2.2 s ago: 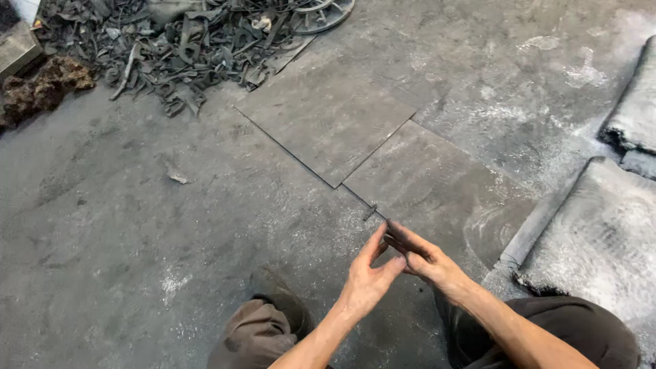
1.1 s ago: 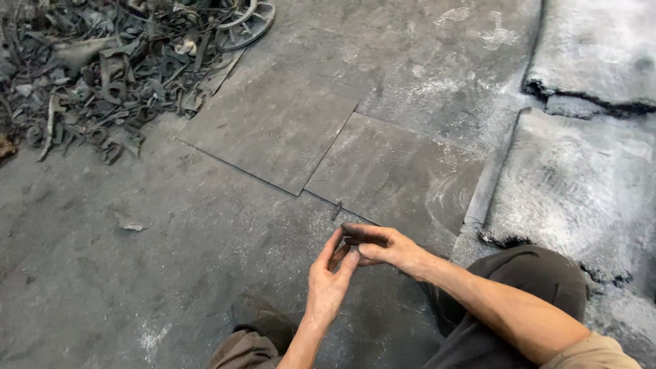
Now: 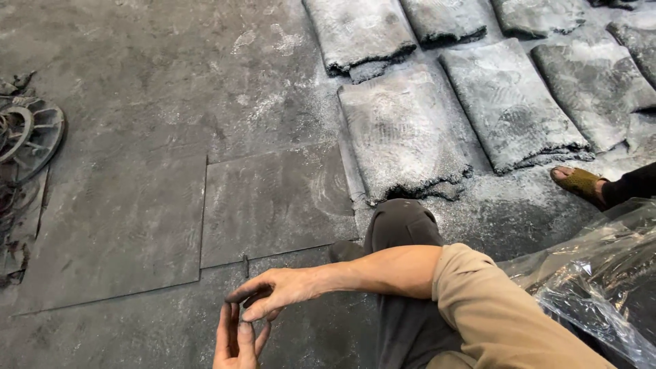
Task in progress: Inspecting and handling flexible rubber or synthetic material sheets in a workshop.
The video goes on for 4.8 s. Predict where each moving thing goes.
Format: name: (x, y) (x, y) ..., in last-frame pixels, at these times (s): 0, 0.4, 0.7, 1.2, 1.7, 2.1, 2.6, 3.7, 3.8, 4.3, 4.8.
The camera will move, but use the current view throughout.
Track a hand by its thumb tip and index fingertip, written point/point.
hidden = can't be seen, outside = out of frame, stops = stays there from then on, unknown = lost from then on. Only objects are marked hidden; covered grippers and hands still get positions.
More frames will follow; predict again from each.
left hand: (241, 322)/(226, 307) (240, 322)/(226, 310) (241, 323)/(226, 311) (238, 324)/(223, 313) (239, 326)/(224, 312) (237, 326)/(220, 309) (238, 336)/(213, 321) (250, 327)/(229, 309) (249, 334)/(228, 317) (237, 332)/(222, 317) (235, 338)/(220, 322)
right hand: (250, 314)/(230, 301) (250, 317)/(230, 303) (250, 318)/(231, 304) (248, 320)/(229, 306) (248, 321)/(227, 306) (246, 326)/(226, 308) (243, 330)/(220, 314) (251, 321)/(230, 306) (251, 327)/(228, 311) (250, 329)/(228, 314) (249, 336)/(228, 318)

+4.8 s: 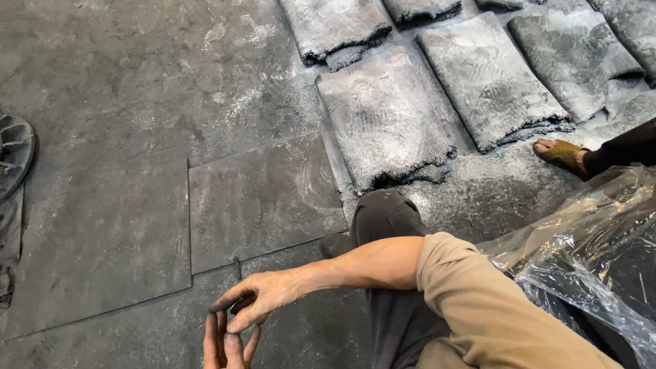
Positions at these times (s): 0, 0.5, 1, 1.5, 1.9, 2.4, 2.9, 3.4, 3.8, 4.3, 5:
left hand: (225, 328)/(210, 316) (228, 330)/(211, 321) (223, 337)/(198, 322) (218, 337)/(189, 325) (209, 341)/(186, 325) (208, 339)/(188, 324) (213, 338)/(188, 324) (207, 336)/(199, 323) (215, 336)/(203, 319) (230, 338)/(192, 323) (230, 337)/(211, 319)
right hand: (236, 325)/(215, 310) (236, 327)/(215, 311) (221, 333)/(195, 318) (218, 328)/(200, 312) (220, 321)/(204, 307) (216, 322)/(202, 308) (220, 320)/(204, 308) (224, 312)/(215, 310) (223, 318)/(210, 311) (225, 339)/(198, 310) (235, 334)/(212, 320)

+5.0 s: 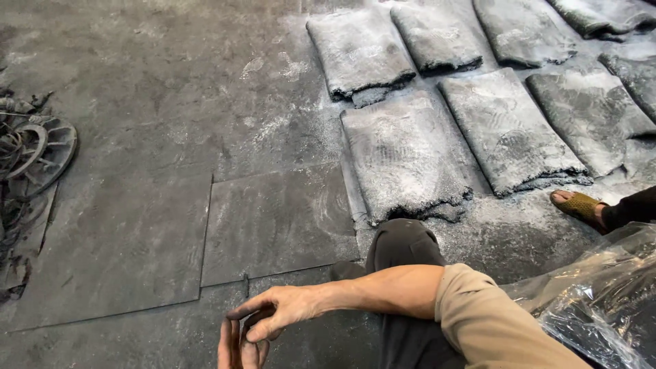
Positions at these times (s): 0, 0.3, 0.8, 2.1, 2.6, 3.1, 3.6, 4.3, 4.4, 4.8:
left hand: (244, 342)/(226, 323) (245, 342)/(232, 324) (245, 341)/(233, 327) (250, 344)/(233, 331) (246, 346)/(230, 332) (246, 347)/(225, 333) (252, 356)/(205, 336) (254, 359)/(206, 329) stops
right hand: (255, 334)/(232, 320) (256, 334)/(239, 321) (256, 336)/(238, 324) (257, 335)/(239, 323) (255, 338)/(235, 327) (249, 341)/(227, 327) (249, 360)/(216, 324) (253, 360)/(219, 317) (254, 354)/(220, 318) (255, 354)/(221, 318)

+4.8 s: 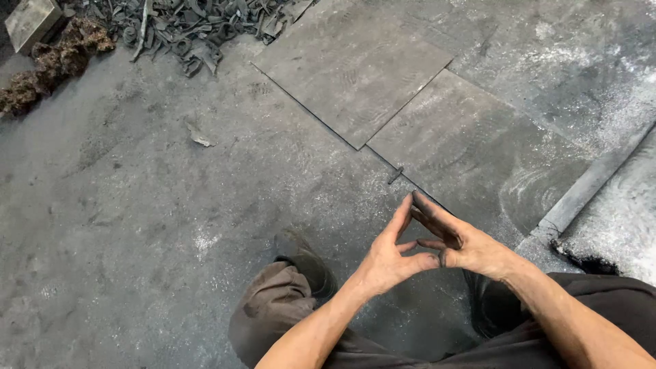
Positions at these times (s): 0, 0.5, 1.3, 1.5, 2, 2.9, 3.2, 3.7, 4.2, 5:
left hand: (438, 263)/(407, 196) (437, 263)/(407, 196) (437, 264)/(407, 196) (437, 265)/(407, 196) (435, 263)/(407, 195) (429, 257)/(404, 195) (410, 253)/(391, 193) (408, 244)/(387, 190) (403, 243)/(386, 194) (402, 241)/(386, 193)
right hand: (446, 262)/(421, 197) (448, 263)/(421, 198) (449, 266)/(421, 198) (449, 264)/(420, 198) (449, 265)/(420, 199) (429, 263)/(418, 192) (422, 263)/(408, 198) (418, 268)/(401, 202) (418, 263)/(401, 203) (415, 259)/(399, 203)

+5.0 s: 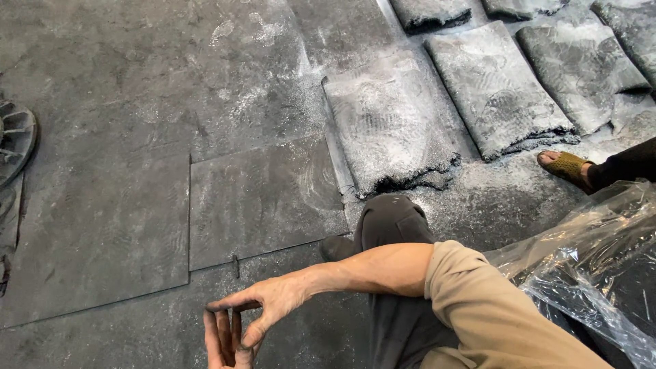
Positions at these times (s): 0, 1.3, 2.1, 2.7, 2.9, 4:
left hand: (243, 334)/(205, 311) (247, 334)/(210, 312) (243, 336)/(204, 314) (240, 338)/(198, 320) (239, 348)/(190, 329) (242, 356)/(197, 329)
right hand: (252, 340)/(213, 311) (254, 342)/(214, 308) (250, 347)/(209, 311) (243, 353)/(200, 314) (245, 362)/(196, 325) (250, 347)/(214, 314)

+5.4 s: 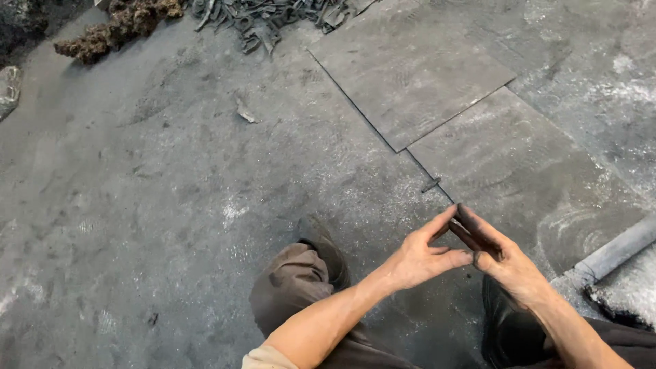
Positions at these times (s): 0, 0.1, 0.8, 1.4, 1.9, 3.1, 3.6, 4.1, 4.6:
right hand: (478, 261)/(462, 211) (481, 260)/(464, 210) (479, 264)/(462, 211) (481, 263)/(462, 211) (479, 264)/(462, 212) (478, 266)/(461, 212) (476, 265)/(461, 213) (473, 243)/(460, 216) (472, 263)/(463, 212)

